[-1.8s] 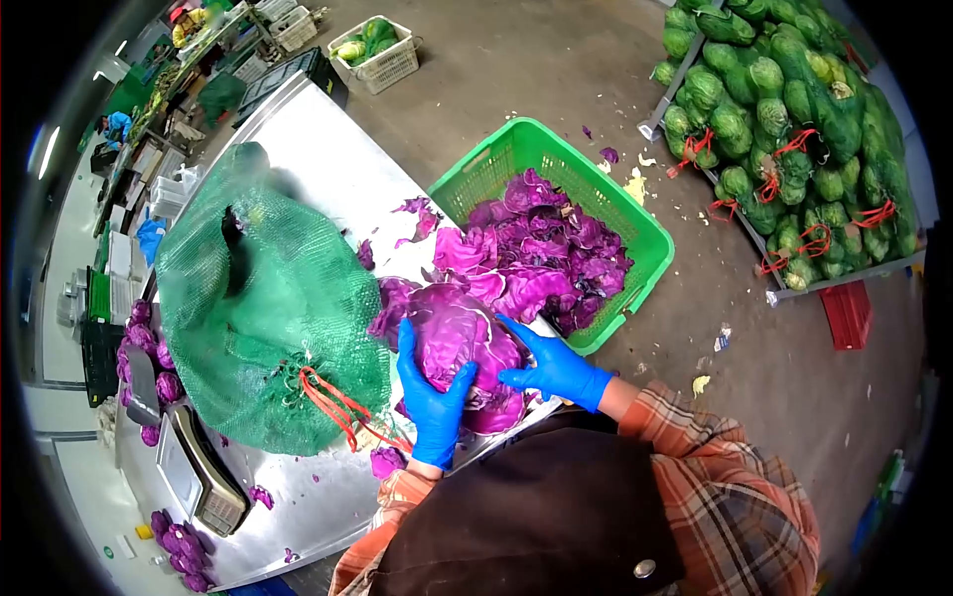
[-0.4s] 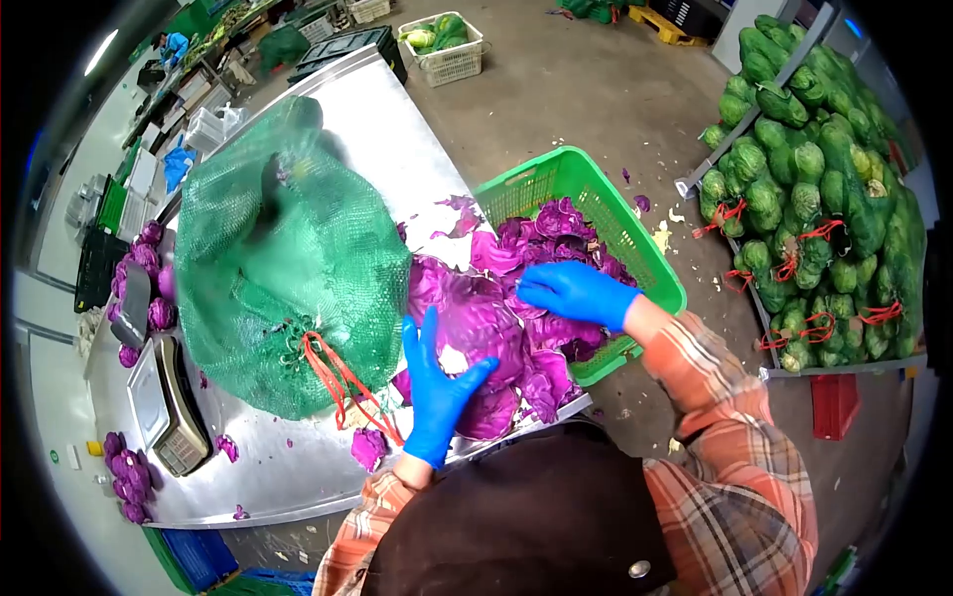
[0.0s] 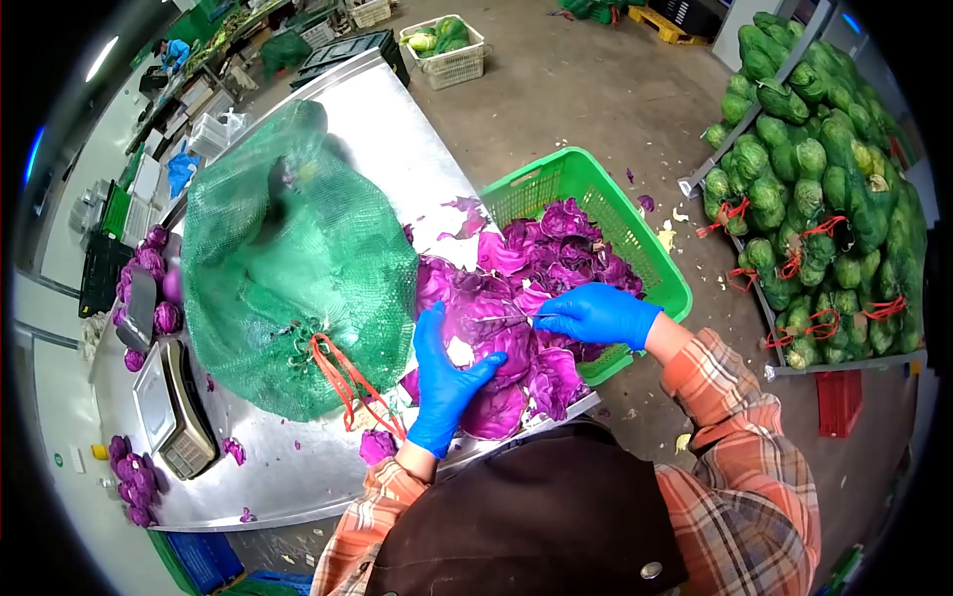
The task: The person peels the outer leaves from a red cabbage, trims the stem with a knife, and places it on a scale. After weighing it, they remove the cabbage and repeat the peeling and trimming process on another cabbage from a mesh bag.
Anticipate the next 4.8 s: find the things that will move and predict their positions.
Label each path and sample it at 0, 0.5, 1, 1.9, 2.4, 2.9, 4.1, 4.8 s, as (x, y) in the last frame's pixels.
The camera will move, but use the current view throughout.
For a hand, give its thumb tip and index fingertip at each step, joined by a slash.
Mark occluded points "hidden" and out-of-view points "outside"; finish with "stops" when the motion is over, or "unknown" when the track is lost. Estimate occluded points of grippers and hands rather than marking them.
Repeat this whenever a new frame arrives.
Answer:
red cabbage head: (479, 334) (474, 325) (473, 329) (479, 339) (504, 343) (511, 345) (422, 357) (465, 350)
knife with a wooden handle: (521, 319) (521, 305) (539, 279) (576, 292) (596, 299) (553, 322) (513, 325) (530, 298)
left hand: (502, 360)/(437, 307) (490, 357)/(419, 301) (485, 362)/(421, 307) (518, 377)/(442, 307) (538, 379)/(471, 311) (552, 385)/(499, 310) (400, 361)/(388, 326) (419, 332)/(469, 338)
right hand: (546, 330)/(540, 319) (526, 318)/(525, 302) (536, 297)/(539, 293) (496, 368)/(498, 322) (564, 314)/(564, 303) (552, 357)/(541, 318) (507, 313)/(494, 309) (505, 311)/(496, 279)

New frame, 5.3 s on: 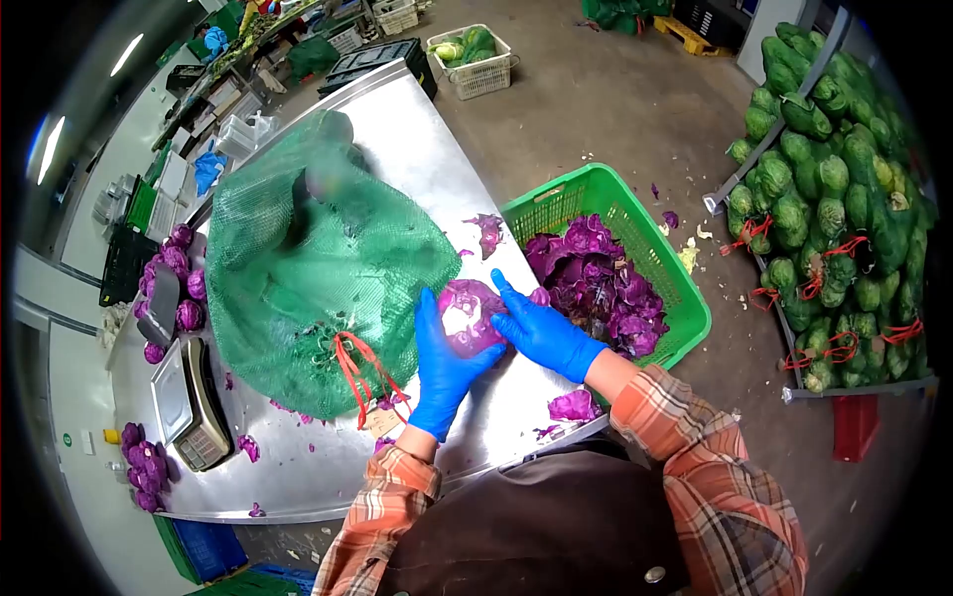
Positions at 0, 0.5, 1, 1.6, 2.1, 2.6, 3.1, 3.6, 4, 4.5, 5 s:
red cabbage head: (468, 317) (472, 321) (481, 305) (492, 309) (451, 328) (433, 368) (450, 391) (494, 352) (506, 350) (502, 352) (501, 369)
knife with a wooden handle: (529, 303) (510, 288) (492, 273) (518, 260) (532, 325) (474, 362) (610, 274) (523, 321) (535, 314) (528, 325) (568, 318)
left hand: (499, 348)/(427, 295) (507, 355)/(434, 302) (515, 325)/(444, 278) (505, 338)/(460, 275) (449, 345)/(411, 299) (437, 378)/(409, 328) (399, 375)/(434, 358) (479, 381)/(437, 336) (518, 367)/(465, 308) (521, 363)/(461, 317) (500, 391)/(450, 337)
right hand: (493, 323)/(497, 281) (468, 307)/(475, 259) (500, 283)/(497, 264) (516, 278)/(520, 274) (501, 313)/(514, 277) (463, 375)/(446, 328) (586, 286)/(590, 257) (520, 333)/(511, 307) (534, 324)/(526, 299) (527, 337)/(528, 321) (555, 320)/(552, 324)

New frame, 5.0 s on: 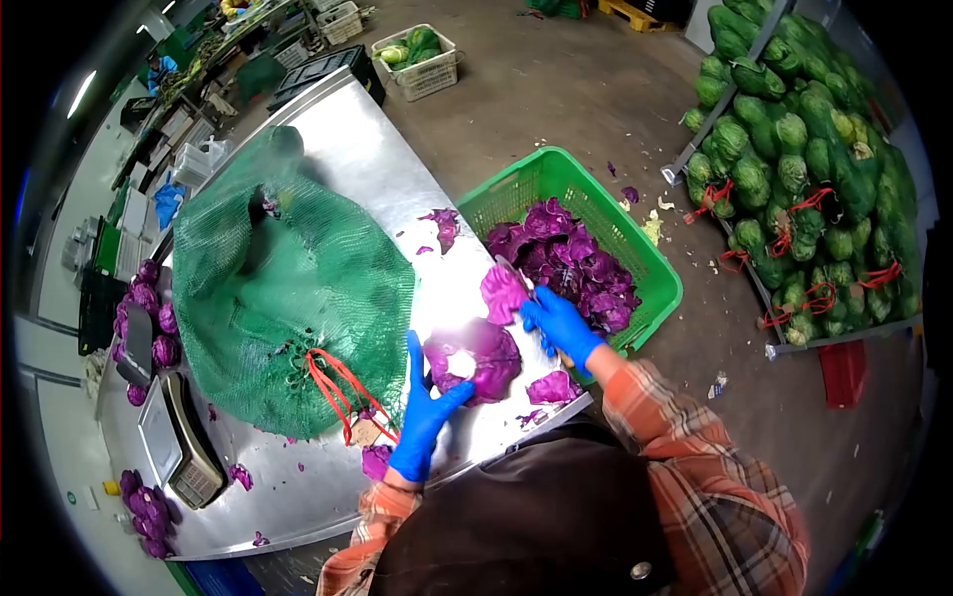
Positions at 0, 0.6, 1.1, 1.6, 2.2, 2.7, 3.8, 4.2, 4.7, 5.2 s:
red cabbage head: (472, 361) (480, 348) (481, 347) (485, 346) (470, 384) (435, 422) (444, 343) (456, 338) (461, 328) (463, 344)
knife with a wooden handle: (535, 301) (547, 323) (560, 346) (543, 274) (545, 282) (488, 330) (480, 321) (499, 314) (520, 306) (539, 299)
left hand: (474, 383)/(418, 335) (487, 361)/(447, 324) (482, 361)/(450, 312) (490, 357)/(456, 308) (472, 430)/(439, 360) (439, 435)/(392, 386) (429, 384)/(417, 379) (482, 350)/(412, 312) (487, 335)/(416, 308) (480, 365)/(425, 315)
right hand: (521, 305)/(519, 309) (482, 336)/(481, 297) (543, 334)/(545, 329) (543, 303)/(539, 273) (520, 305)/(525, 292) (475, 348)/(473, 347) (493, 340)/(476, 310) (492, 325)/(484, 291) (484, 311)/(480, 288) (521, 291)/(520, 294)

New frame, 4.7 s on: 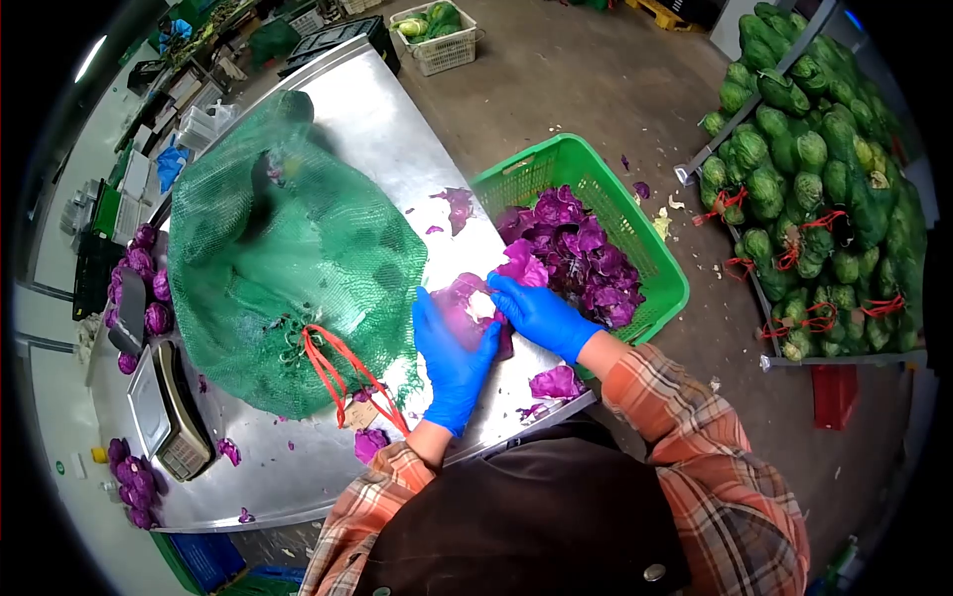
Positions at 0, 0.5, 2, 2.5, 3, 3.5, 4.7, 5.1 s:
knife with a wooden handle: (532, 298) (552, 292) (467, 262) (499, 216) hidden hidden hidden (505, 284)
left hand: (496, 325)/(423, 291) (487, 356)/(433, 300) (479, 354)/(432, 288) (491, 374)/(450, 299) (495, 339)/(452, 282) (500, 348)/(454, 290) (496, 331)/(457, 276) (464, 320)/(426, 288)
right hand: (495, 300)/(492, 275) (534, 282)/(531, 285) (475, 300)/(460, 257) (500, 238)/(504, 240) (501, 322)/(475, 271) (504, 256)/(506, 249) (489, 276)/(495, 267) (502, 286)/(511, 256)

